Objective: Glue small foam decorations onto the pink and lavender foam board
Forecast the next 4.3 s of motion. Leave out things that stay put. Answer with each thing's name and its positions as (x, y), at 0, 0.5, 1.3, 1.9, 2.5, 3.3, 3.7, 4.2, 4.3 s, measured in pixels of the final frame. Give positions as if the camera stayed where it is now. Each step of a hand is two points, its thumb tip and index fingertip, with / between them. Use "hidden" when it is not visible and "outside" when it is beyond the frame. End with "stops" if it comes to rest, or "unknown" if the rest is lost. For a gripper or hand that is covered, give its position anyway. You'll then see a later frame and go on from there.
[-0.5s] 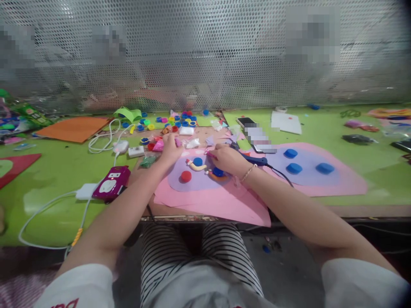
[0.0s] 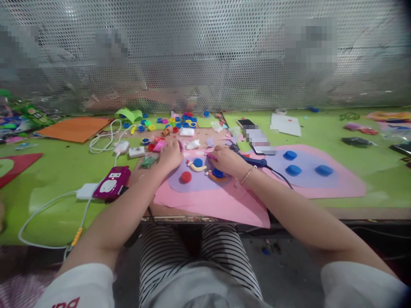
small bag of red clay: (152, 146) hidden hidden hidden hidden (202, 156) stops
left hand: (178, 152)/(180, 145) (164, 149)/(161, 147) (162, 140)/(156, 138) (158, 131)/(158, 130) (184, 137)/(188, 135) (209, 161)/(213, 145) (203, 155)/(206, 147) (200, 155)/(203, 157) (200, 155)/(202, 159)

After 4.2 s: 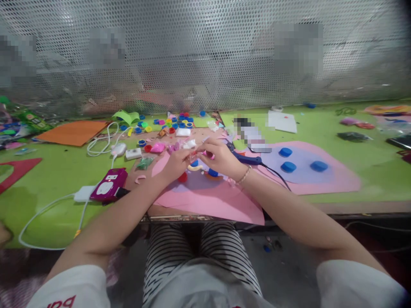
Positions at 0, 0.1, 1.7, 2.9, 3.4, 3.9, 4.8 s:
small bag of red clay: (194, 156) (194, 156) (189, 151) (189, 156) (164, 136) stops
right hand: (198, 154)/(196, 155) (197, 155)/(196, 154) (201, 148)/(194, 145) (202, 153)/(193, 152) (203, 146)/(197, 143) (203, 148)/(202, 148) (201, 148)/(200, 146)

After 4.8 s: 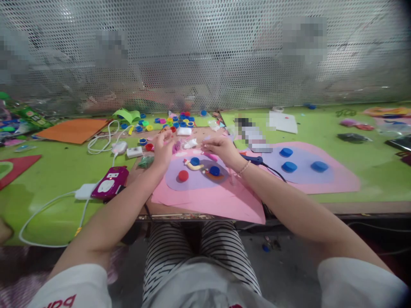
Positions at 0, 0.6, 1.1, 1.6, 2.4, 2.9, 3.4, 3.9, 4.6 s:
small bag of red clay: (164, 135) (162, 135) (162, 135) (163, 136) (164, 136) (160, 138) (157, 139) (190, 149) (193, 153)

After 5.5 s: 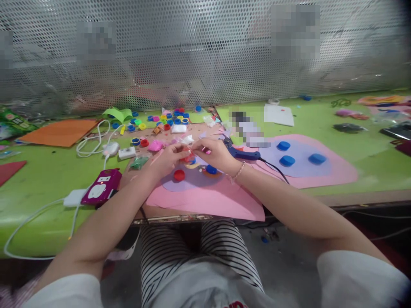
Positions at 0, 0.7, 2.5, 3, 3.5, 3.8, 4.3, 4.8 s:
small bag of red clay: (187, 157) (174, 149) hidden hidden hidden hidden hidden hidden
left hand: (193, 153)/(190, 150) (178, 139)/(174, 143) unknown
right hand: (196, 151)/(192, 152) (200, 138)/(199, 138) (197, 141)/(195, 138) (199, 141)/(203, 144) (199, 142)/(196, 138) (200, 142)/(201, 136) (198, 143)/(198, 136) (199, 144)/(197, 134)

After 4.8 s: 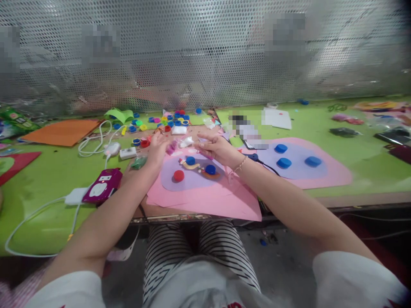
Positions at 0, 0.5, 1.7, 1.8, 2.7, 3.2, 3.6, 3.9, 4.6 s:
right hand: (199, 145)/(197, 136) (198, 147)/(196, 137) (203, 147)/(198, 150) stops

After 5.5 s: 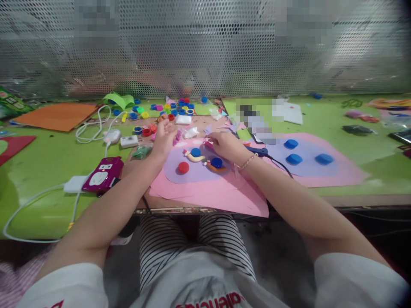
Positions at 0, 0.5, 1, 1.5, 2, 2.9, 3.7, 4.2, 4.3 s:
pink clay snail figure: (210, 144) (209, 144) (206, 142) (202, 139) (197, 136) (192, 141) (190, 142) stops
left hand: (177, 130)/(172, 120) (177, 130)/(171, 119) (177, 131)/(172, 121) (187, 136)/(185, 131) (199, 145)/(198, 140) (195, 138)/(195, 135) (195, 136)/(192, 140) stops

